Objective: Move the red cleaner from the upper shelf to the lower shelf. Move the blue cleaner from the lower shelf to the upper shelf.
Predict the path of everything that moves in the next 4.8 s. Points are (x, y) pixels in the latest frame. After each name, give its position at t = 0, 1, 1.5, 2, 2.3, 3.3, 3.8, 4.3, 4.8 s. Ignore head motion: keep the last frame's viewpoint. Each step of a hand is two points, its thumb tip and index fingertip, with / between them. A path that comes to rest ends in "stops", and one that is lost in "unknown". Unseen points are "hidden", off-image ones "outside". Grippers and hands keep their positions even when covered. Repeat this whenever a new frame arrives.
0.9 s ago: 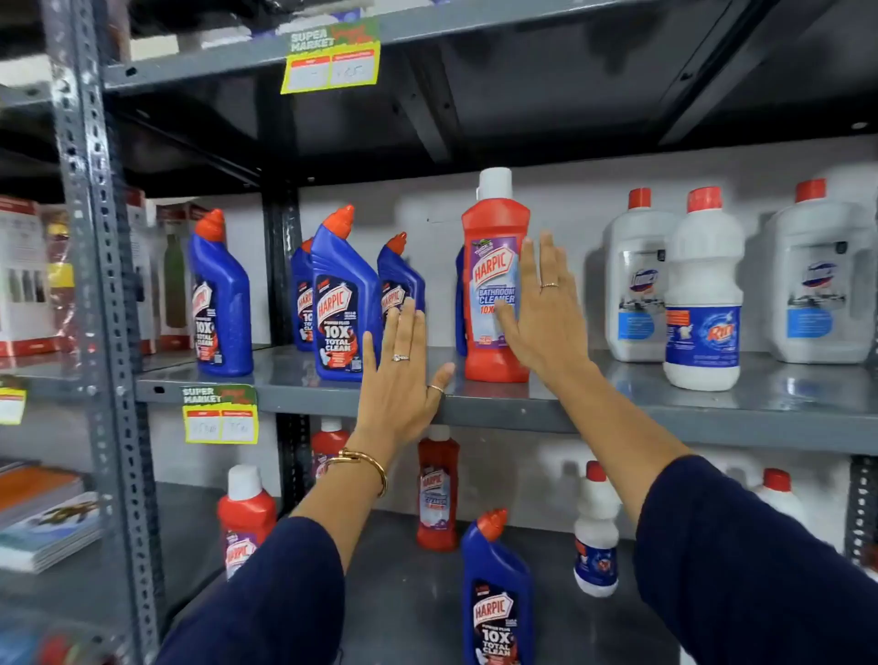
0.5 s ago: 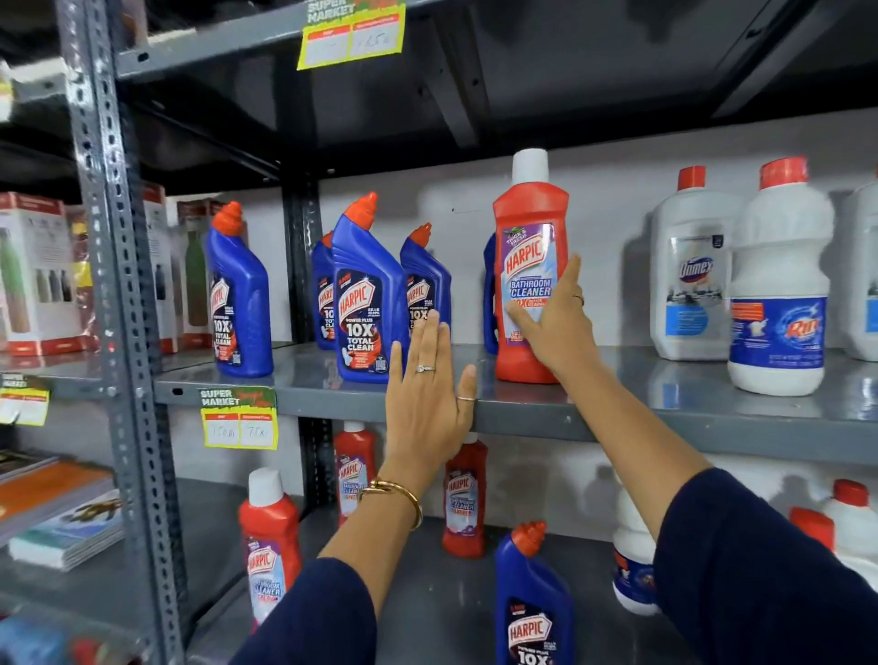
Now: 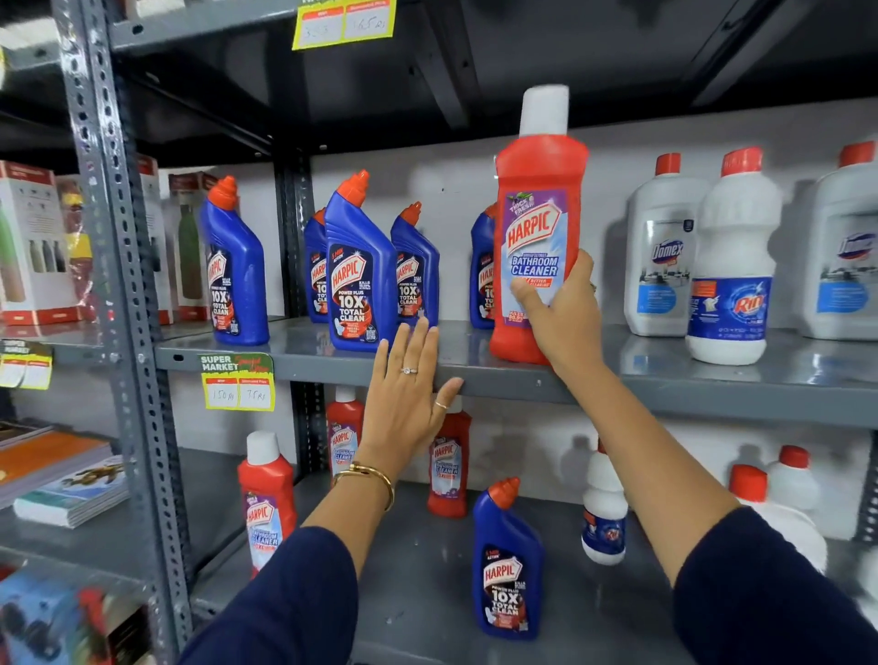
red Harpic bathroom cleaner bottle: (538, 236) (418, 522) (401, 532) (421, 534) stops
blue Harpic toilet cleaner bottle: (506, 565) (506, 565) (506, 565) (506, 565) (501, 562) (516, 345) (499, 271) stops
left hand: (462, 375)/(433, 324) (371, 382)/(368, 346) (371, 381)/(368, 347) (388, 380)/(370, 344) (432, 379)/(413, 344) (446, 388)/(425, 341) (448, 390)/(421, 339) (460, 380)/(427, 334) (568, 354)/(540, 305)
right hand: (515, 277)/(557, 254) (406, 561)/(438, 519) (399, 576)/(429, 543) (429, 552)/(444, 522) (493, 562)/(515, 529) (504, 331)/(545, 288) (489, 239)/(512, 220) (495, 251)/(531, 219) (684, 271)/(704, 240)

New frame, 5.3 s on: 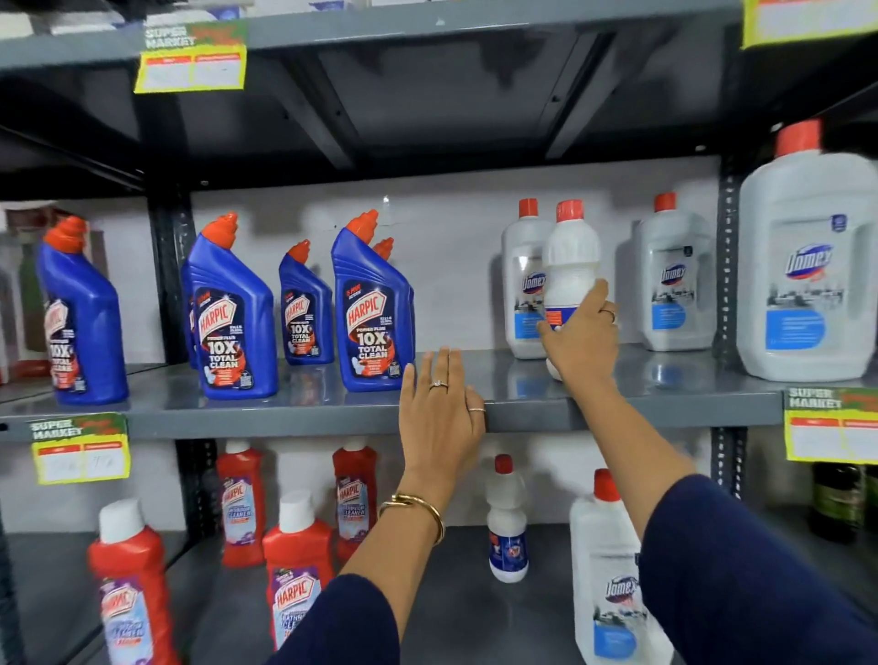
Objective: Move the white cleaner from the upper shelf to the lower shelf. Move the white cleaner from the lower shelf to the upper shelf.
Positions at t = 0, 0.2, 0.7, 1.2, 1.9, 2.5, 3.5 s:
white Rin bleach bottle with red cap: (572, 285) (567, 289) (597, 402) (528, 600) (520, 594) (526, 601) (526, 601)
white Domex cleaner jug with red cap: (615, 583) (615, 583) (615, 583) (615, 583) (615, 583) (619, 574) (701, 346)
left hand: (466, 381)/(450, 341) (462, 385)/(449, 343) (465, 387)/(450, 346) (469, 386)/(453, 344) (472, 386)/(456, 345) (513, 391)/(494, 357) (516, 392)/(504, 352)
right hand: (541, 324)/(601, 284) (541, 325)/(598, 282) (527, 436)/(607, 394) (495, 630)/(539, 589) (490, 631)/(538, 586) (567, 587)/(650, 569) (596, 381)/(731, 351)

